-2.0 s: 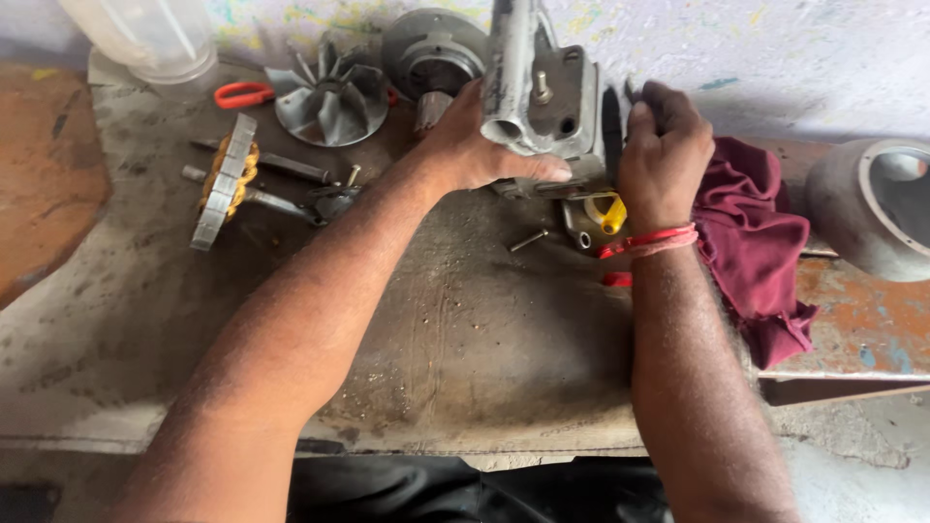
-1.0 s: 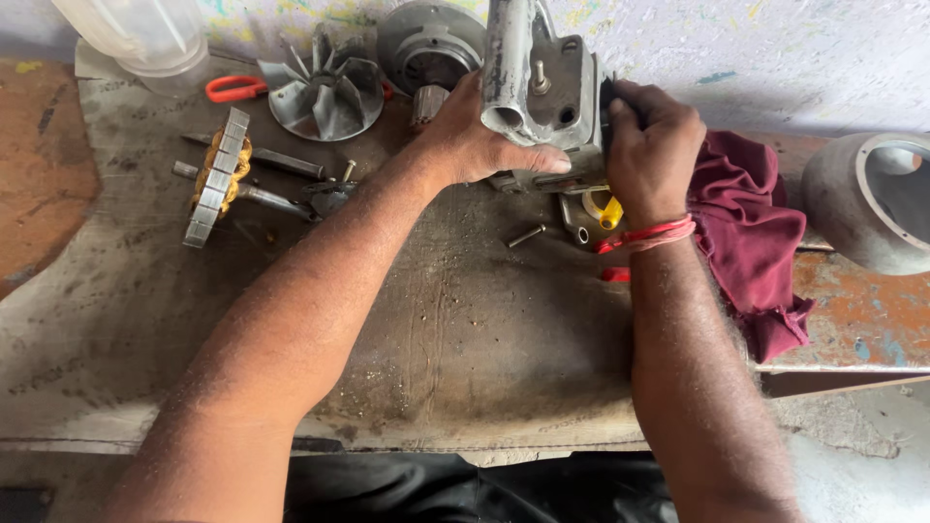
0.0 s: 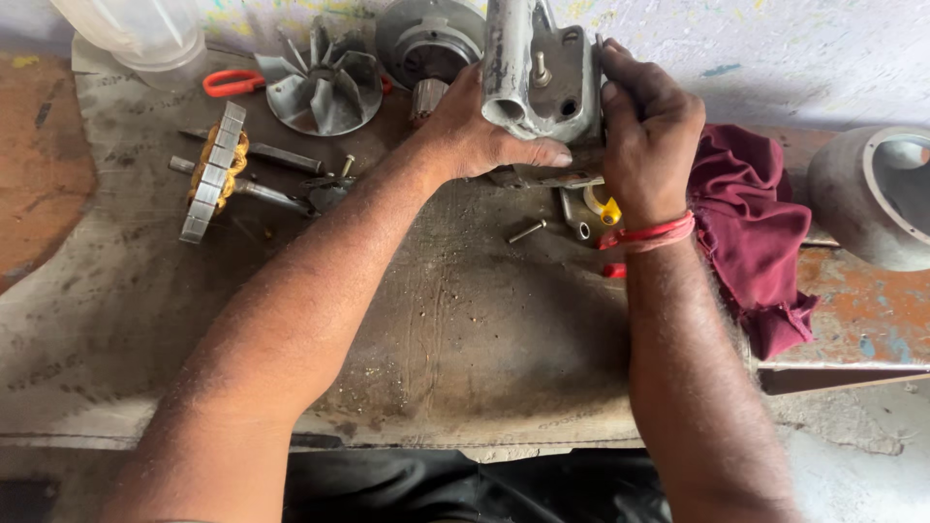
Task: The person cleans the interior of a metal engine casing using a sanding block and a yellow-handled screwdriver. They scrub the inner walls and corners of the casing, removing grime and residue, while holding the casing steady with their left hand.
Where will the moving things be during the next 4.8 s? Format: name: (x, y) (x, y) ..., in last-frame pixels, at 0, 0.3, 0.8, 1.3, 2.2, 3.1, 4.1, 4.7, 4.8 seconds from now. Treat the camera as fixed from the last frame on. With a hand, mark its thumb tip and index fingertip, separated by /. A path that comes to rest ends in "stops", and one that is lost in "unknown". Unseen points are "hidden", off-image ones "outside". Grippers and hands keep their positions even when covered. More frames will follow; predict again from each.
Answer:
flat reddish sanding block: (602, 80) (609, 85) (599, 79) (609, 96) (603, 108) (607, 105) (604, 98) (599, 76) (612, 83)

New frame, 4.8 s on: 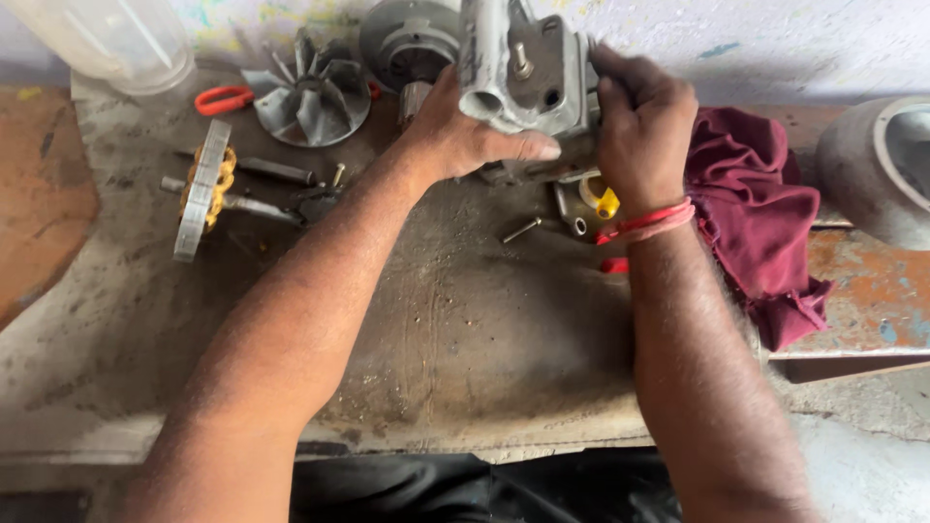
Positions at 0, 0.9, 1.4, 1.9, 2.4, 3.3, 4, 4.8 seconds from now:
flat reddish sanding block: (591, 80) (591, 97) (577, 72) (593, 95) (597, 98) (579, 71) (585, 81) (626, 63)
left hand: (548, 163)/(533, 83) (548, 164)/(539, 93) (548, 164)/(532, 79) (552, 162)/(542, 86) (554, 163)/(543, 87) (554, 162)/(539, 86) (551, 161)/(536, 84) (465, 58)/(488, 10)
right hand: (609, 84)/(598, 52) (611, 88)/(606, 65) (603, 83)/(596, 59) (611, 85)/(604, 56) (615, 95)/(607, 73) (603, 90)/(592, 63) (607, 76)/(600, 48) (641, 77)/(633, 55)

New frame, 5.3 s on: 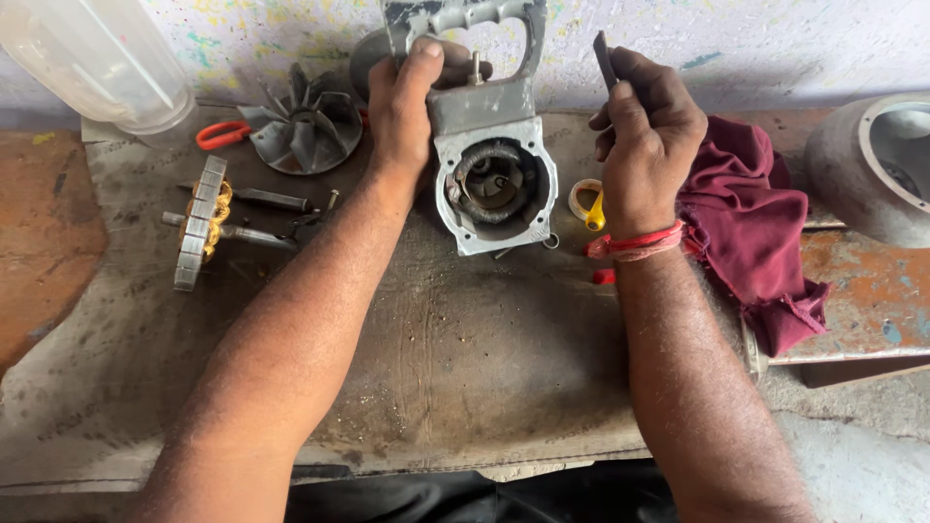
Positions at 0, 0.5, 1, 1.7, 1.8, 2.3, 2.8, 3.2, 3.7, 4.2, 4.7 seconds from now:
gray metal motor casing with handle: (488, 138) (491, 93) (499, 105) (477, 94) (486, 97) (492, 99) (500, 101) (493, 104) (497, 102) (501, 105) (492, 93)
flat reddish sanding block: (606, 67) (533, 99) (528, 102) (520, 107) hidden hidden hidden hidden hidden hidden (526, 104)
left hand: (429, 55)/(456, 60) (428, 20)/(440, 26) (441, 29)/(442, 30) (421, 32)/(428, 34) (418, 27)/(417, 34) (443, 28)/(447, 36) (439, 27)/(440, 30) (440, 29)/(445, 33) (439, 28)/(440, 26) (449, 30)/(445, 25) (441, 28)/(445, 32)
right hand: (624, 86)/(615, 59) (549, 119)/(537, 73) (534, 112)/(512, 77) (513, 136)/(476, 100) (529, 112)/(501, 89) (534, 119)/(505, 95) (546, 112)/(525, 79) (535, 122)/(509, 99) (542, 113)/(514, 86) (550, 113)/(528, 83) (517, 136)/(486, 110)

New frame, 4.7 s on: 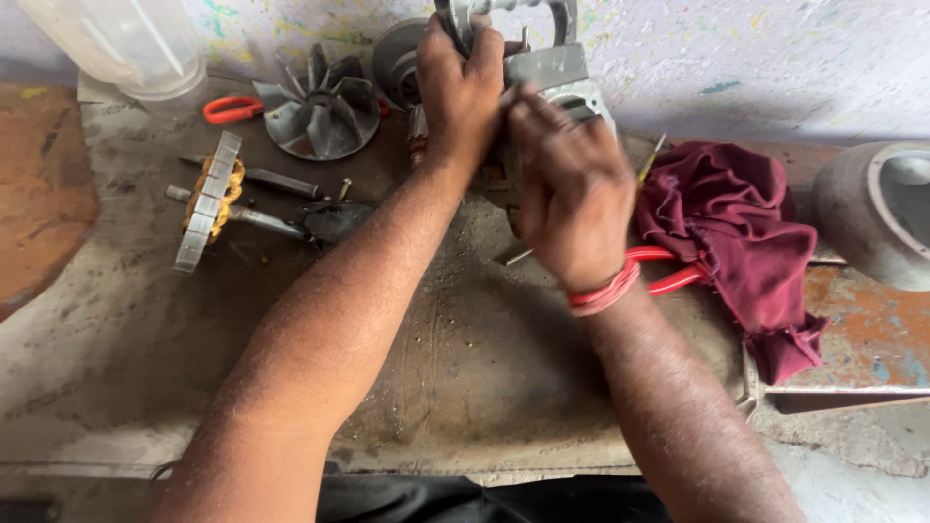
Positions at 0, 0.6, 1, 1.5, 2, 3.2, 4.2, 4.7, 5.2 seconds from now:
gray metal motor casing with handle: (529, 96) (516, 98) (528, 97) (531, 100) (520, 98) (541, 148) (561, 151) stops
flat reddish sanding block: (575, 110) (579, 111) (582, 112) (579, 112) (576, 113) (621, 94) (624, 93) (602, 130) (606, 144)
left hand: (488, 26)/(489, 30) (472, 23)/(472, 27) (489, 25)/(490, 33) (478, 23)/(478, 37) (475, 20)/(477, 35) (513, 50)/(512, 33) (546, 38)/(502, 13) (549, 38)/(514, 1) (548, 57)/(516, 35)
right hand: (560, 141)/(535, 112) (558, 144)/(536, 115) (566, 149)/(546, 119) (599, 124)/(578, 89) (562, 139)/(537, 111) (646, 104)/(635, 85) (629, 125)/(683, 62) (615, 151)/(623, 135) (602, 152)/(625, 145)

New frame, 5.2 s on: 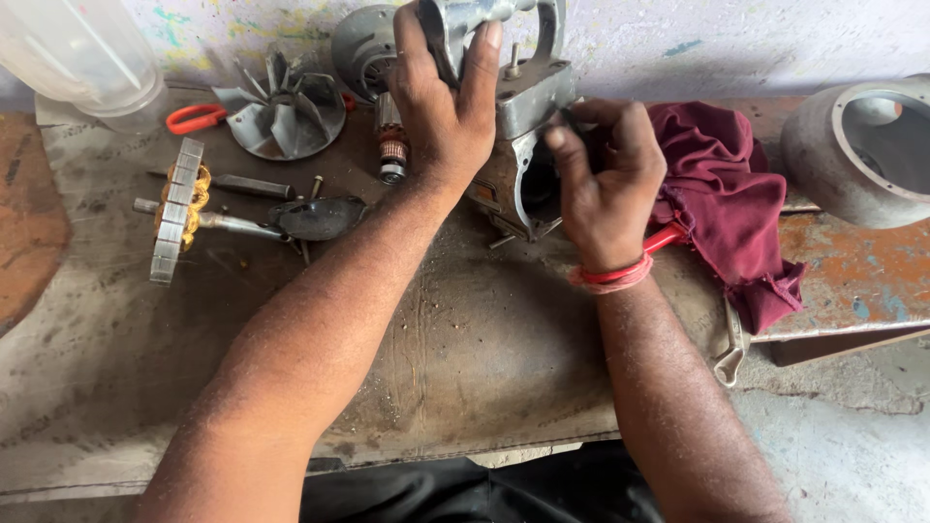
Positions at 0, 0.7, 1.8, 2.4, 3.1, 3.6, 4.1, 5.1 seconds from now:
flat reddish sanding block: (561, 119) (531, 132) (512, 138) (518, 140) (525, 141) hidden hidden (636, 138)
left hand: (491, 35)/(458, 16) (477, 50)/(449, 9) (479, 51)/(447, 10) (476, 53)/(450, 14) (471, 54)/(446, 21) (469, 58)/(438, 11) (471, 53)/(445, 12) (454, 46)/(437, 9)
right hand: (558, 128)/(580, 118) (525, 142)/(553, 148) (522, 128)/(549, 134) (538, 122)/(565, 145) (527, 137)/(550, 158) (551, 114)/(568, 133) (541, 117)/(558, 135) (642, 107)/(635, 136)

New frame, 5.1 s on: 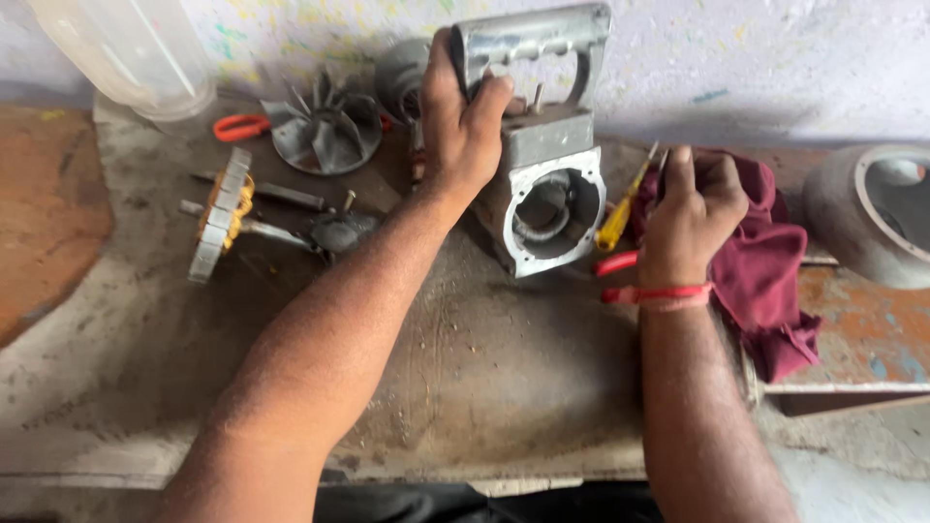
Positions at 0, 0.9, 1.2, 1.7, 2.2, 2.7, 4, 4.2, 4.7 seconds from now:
gray metal motor casing with handle: (546, 163) (538, 163) (538, 151) (547, 137) (561, 152) (544, 139) (546, 142) (551, 140) (555, 137)
flat reddish sanding block: (663, 177) (619, 205) (605, 214) (635, 181) (599, 122) (490, 199) (497, 235) (502, 217) (513, 197)
left hand: (498, 82)/(486, 48) (513, 65)/(505, 43) (513, 57)/(509, 34) (527, 52)/outside (611, 94)/(600, 59) (516, 158)/(506, 143) (519, 164)/(496, 178) (522, 141)/(493, 151) (537, 116)/(508, 129)
right hand: (669, 149)/(662, 175) (606, 167)/(605, 179) (609, 179)/(612, 174) (650, 154)/(663, 143) (625, 64)/(618, 88) (591, 98)/(564, 80) (559, 118)/(559, 83) (559, 120)/(562, 82) (566, 122)/(566, 83)

